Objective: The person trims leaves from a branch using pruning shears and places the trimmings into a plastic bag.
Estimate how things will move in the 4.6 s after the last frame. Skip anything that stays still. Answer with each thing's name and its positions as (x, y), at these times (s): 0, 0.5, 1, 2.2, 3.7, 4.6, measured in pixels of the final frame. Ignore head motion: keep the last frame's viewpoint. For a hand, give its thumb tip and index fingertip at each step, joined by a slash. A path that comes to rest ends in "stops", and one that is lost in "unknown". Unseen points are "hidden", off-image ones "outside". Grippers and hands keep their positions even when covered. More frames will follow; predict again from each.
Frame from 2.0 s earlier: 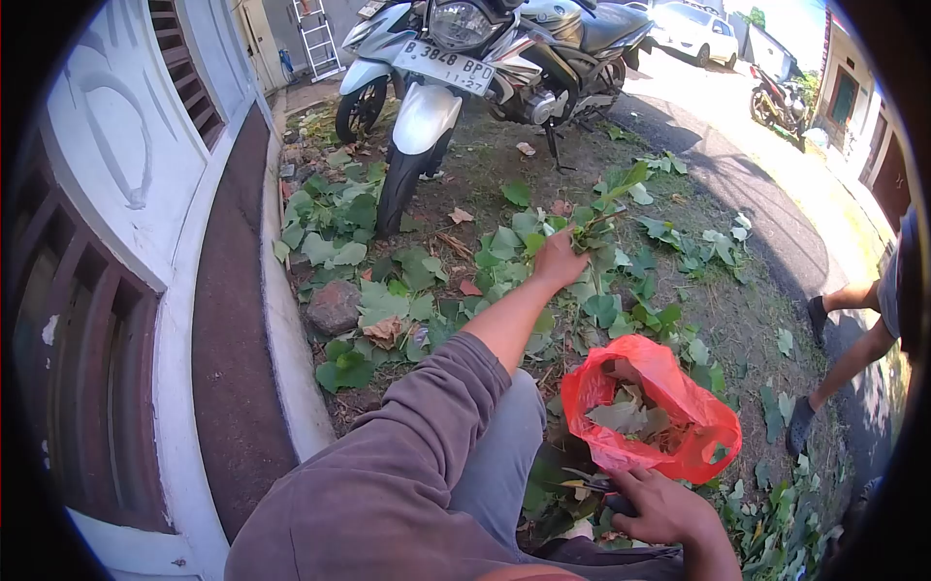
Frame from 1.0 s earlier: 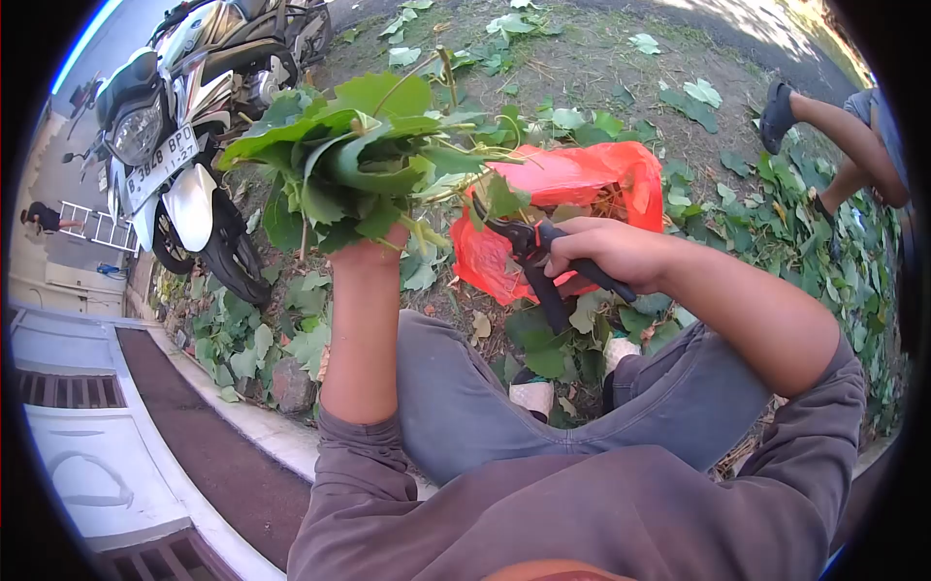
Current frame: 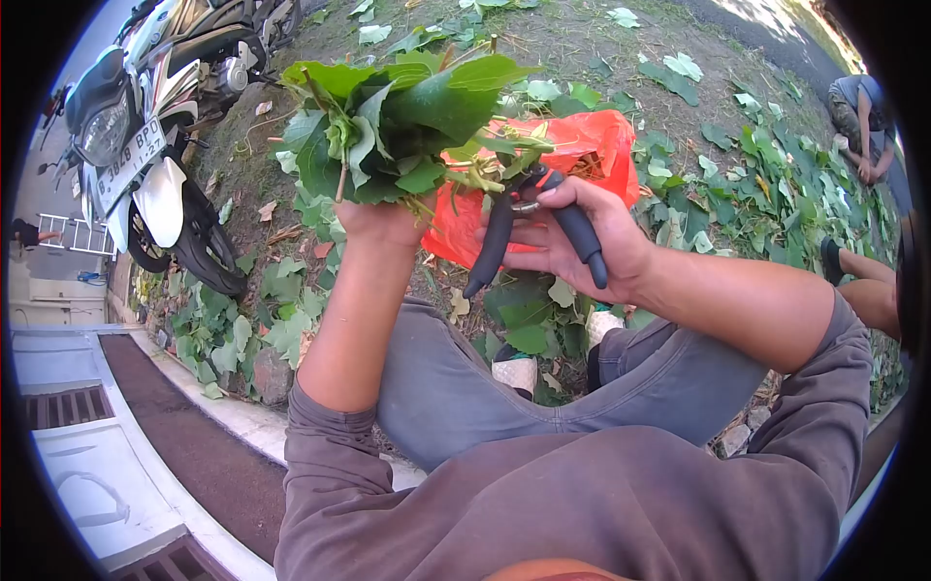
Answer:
pruning shears: (527, 200) (525, 201) (557, 208) (540, 222) (549, 232) (546, 234)
bunch of leafy branches: (396, 131) (402, 128) (408, 130) (400, 136) (422, 144) (405, 142)
left hand: (331, 133)/(371, 88) (343, 133)/(377, 100) (361, 99)/(400, 82) (346, 122)/(373, 91) (376, 152)/(402, 105) (365, 129)/(386, 98)
right hand: (548, 191)/(494, 191) (548, 195)/(489, 194) (547, 204)/(546, 220) (528, 234)/(535, 243) (530, 202)/(521, 223) (521, 219)/(522, 234)

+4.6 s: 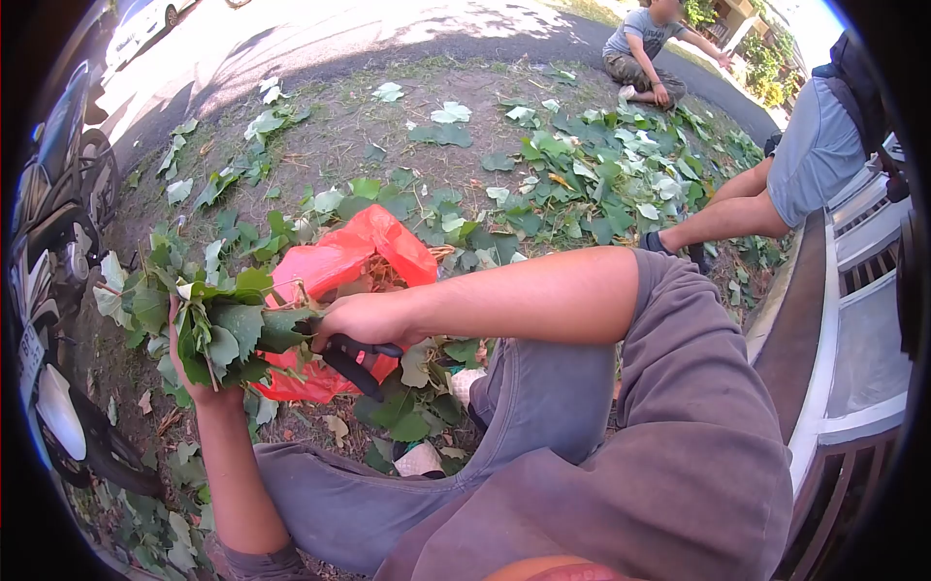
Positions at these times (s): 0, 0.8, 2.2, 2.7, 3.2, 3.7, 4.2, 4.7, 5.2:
pruning shears: (340, 349) (340, 332) (345, 299) (335, 302) (343, 304) (335, 308) (314, 284) (326, 298) (330, 321)
bunch of leafy branches: (211, 317) (185, 319) (177, 292) (254, 315) (260, 316) (254, 336) (252, 338) (258, 336) (263, 342)
left hand: (178, 318)/(184, 283) (162, 324)/(156, 295) (184, 312)/(178, 295) (238, 334)/(206, 309) (248, 329)/(217, 312) (247, 354)/(204, 320) (242, 363)/(205, 317) (249, 363)/(230, 331) (256, 361)/(238, 327)
right hand: (314, 346)/(323, 357) (351, 350)/(366, 339) (365, 329)/(368, 291) (362, 323)/(376, 299) (368, 323)/(377, 300) (352, 331)/(362, 299) (324, 311)/(336, 276) (338, 326)/(346, 292) (348, 341)/(354, 310)

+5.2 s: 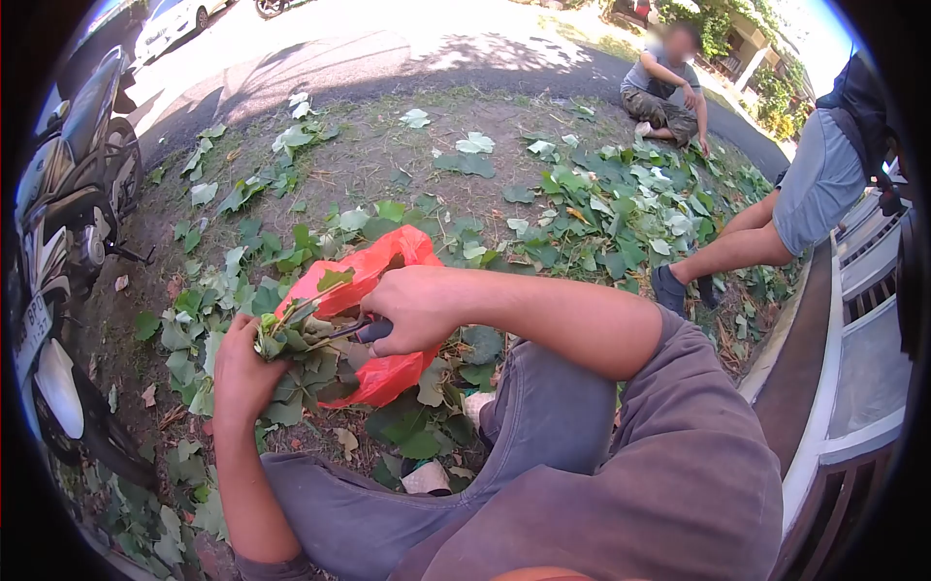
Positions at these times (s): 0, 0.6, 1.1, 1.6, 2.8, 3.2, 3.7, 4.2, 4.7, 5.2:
pruning shears: (367, 330) (366, 334) (373, 324) (378, 286) (336, 252) (361, 201) (352, 213) (354, 240) (397, 268) (375, 372)
bunch of leafy branches: (295, 346) (299, 348) (309, 349) (298, 357) (353, 376) (289, 359) (312, 372) (336, 361) (303, 326) (315, 314)
left hand: (287, 363)/(271, 328) (288, 366)/(272, 328) (300, 367)/(291, 335) (292, 367)/(280, 341) (357, 368)/(351, 339) (290, 337)/(236, 302) (322, 371)/(329, 331) (337, 342)/(337, 331) (301, 303)/(293, 295) (313, 296)/(314, 300)
right hand: (384, 350)/(389, 322) (384, 353)/(386, 326) (389, 347)/(397, 319) (398, 306)/(403, 281) (358, 252)/(339, 274) (381, 196)/(345, 216) (374, 217)/(345, 236) (383, 249)/(346, 255) (408, 279)/(408, 261) (397, 382)/(381, 366)

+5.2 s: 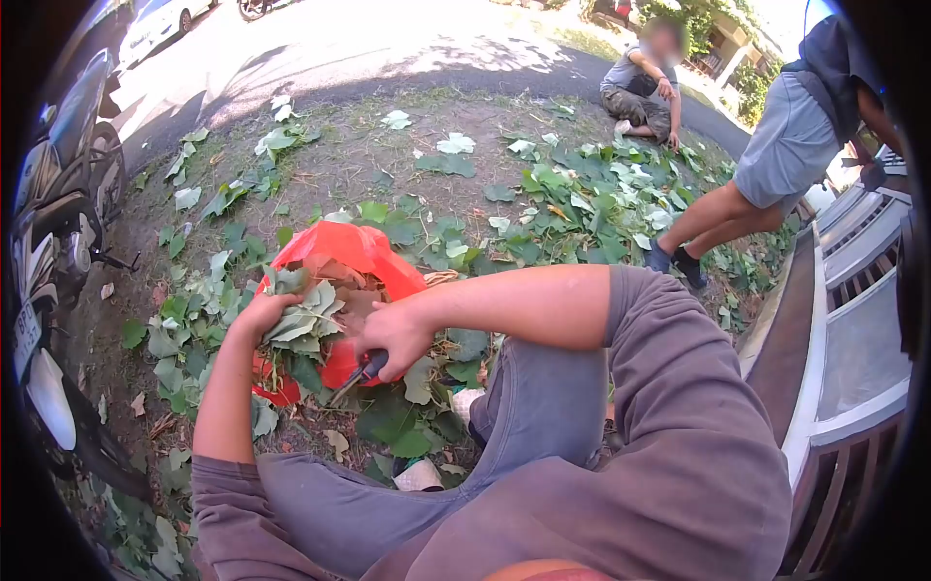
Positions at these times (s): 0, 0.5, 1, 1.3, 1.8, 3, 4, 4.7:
pruning shears: (365, 369) (378, 397) (377, 390) (369, 360) (365, 276) (377, 284) (348, 281) (317, 291)
bunch of leafy branches: (303, 314) (308, 307) (299, 277) (286, 266) (313, 276) (328, 306) (325, 324) (296, 357)
red plastic bag: (342, 302) (348, 306) (343, 303) (345, 304) (345, 309) (348, 325) stops
left hand: (300, 296)/(302, 301) (297, 273)/(319, 279) (271, 262)/(286, 264) (260, 259)/(280, 258) (298, 263)/(306, 270) (316, 303)/(313, 286) (300, 324)/(298, 307) (283, 349)/(281, 335)
right hand: (388, 378)/(371, 363) (397, 408)/(383, 393) (393, 396)/(388, 389) (393, 367)/(393, 356) (381, 289)/(386, 280) (389, 295)/(402, 287) (350, 302)/(363, 309) (311, 301)/(313, 318)

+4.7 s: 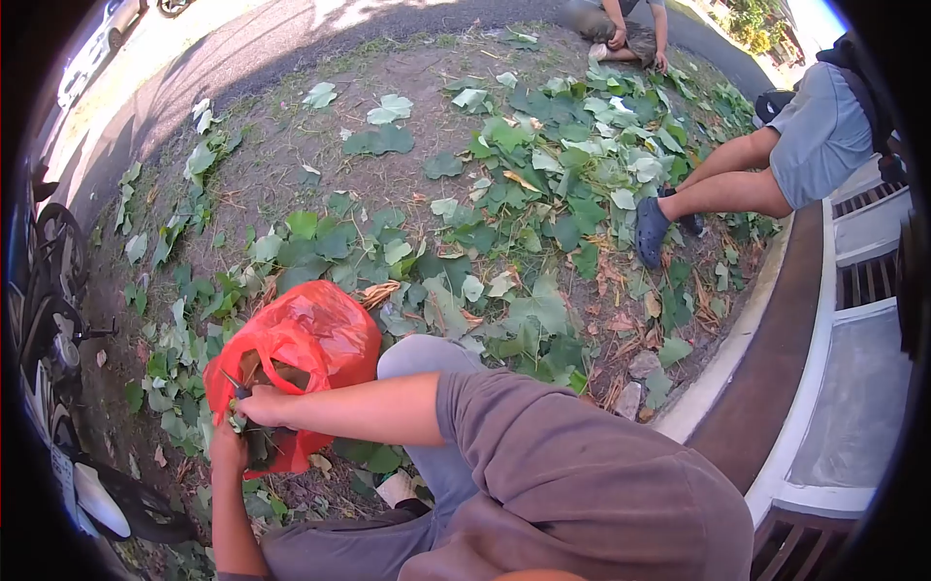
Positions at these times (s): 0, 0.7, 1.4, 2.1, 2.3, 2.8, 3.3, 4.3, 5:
pruning shears: (242, 392) (287, 419) (296, 413) (287, 411) (288, 419) (262, 447) (273, 433) (283, 422) (277, 422)
bunch of leafy branches: (253, 433) (255, 416) (267, 427) (232, 419) (225, 416) (219, 414) (245, 420) (235, 413) (229, 421)
left hand: (240, 431)/(235, 416) (246, 426)/(237, 411) (262, 432)/(256, 421) (228, 424)/(230, 408) (216, 418)/(229, 408) (209, 416)/(219, 404) (238, 426)/(249, 417) (233, 426)/(235, 413) (227, 433)/(236, 421)
right hand: (237, 411)/(248, 414) (285, 425)/(294, 428) (298, 429)/(303, 427) (294, 426)/(300, 425) (296, 434)/(305, 432) (267, 446)/(269, 451) (269, 438)/(274, 439) (284, 437)/(292, 433) (285, 438)/(278, 414)

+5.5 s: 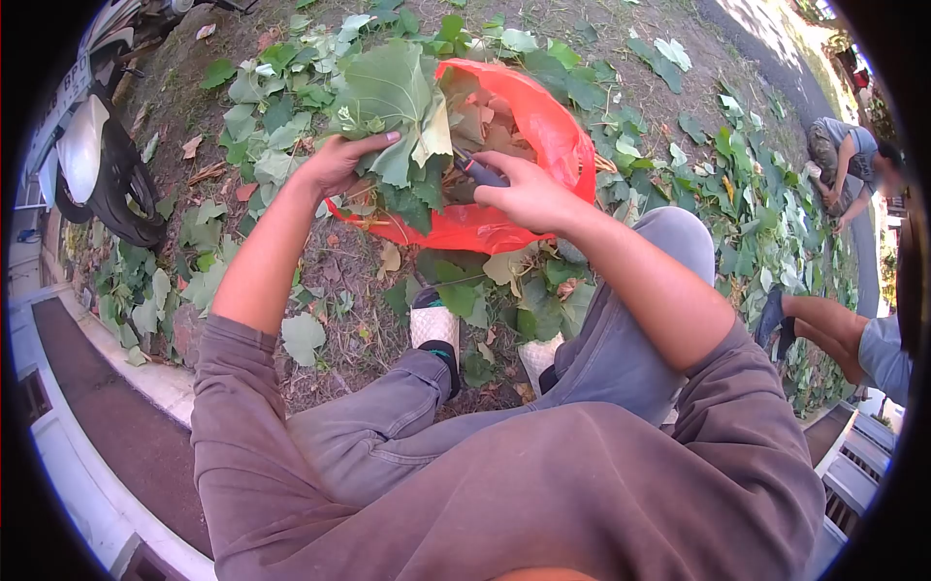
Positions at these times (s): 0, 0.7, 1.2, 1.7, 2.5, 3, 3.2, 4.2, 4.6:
pruning shears: (477, 170) (482, 169) (490, 160) (485, 161) (489, 191) (489, 200) (486, 197) (478, 190) (486, 196)
bunch of leafy branches: (399, 125) (421, 130) (435, 119) (424, 124) (446, 153) (453, 157) (449, 153) (436, 153) (442, 162)
left hand: (393, 135)/(398, 124) (411, 140)/(419, 115) (420, 117)/(438, 115) (410, 140)/(412, 118) (416, 155)/(428, 138) (437, 189)/(454, 169) (415, 171)/(434, 151) (411, 146)/(423, 126) (419, 157)/(434, 135)
right hand: (481, 194)/(478, 159) (489, 194)/(483, 156) (490, 184)/(495, 161) (492, 184)/(494, 174) (482, 197)/(478, 205) (478, 214)/(477, 214) (474, 218)/(471, 213) (480, 215)/(484, 203) (475, 206)/(483, 208)

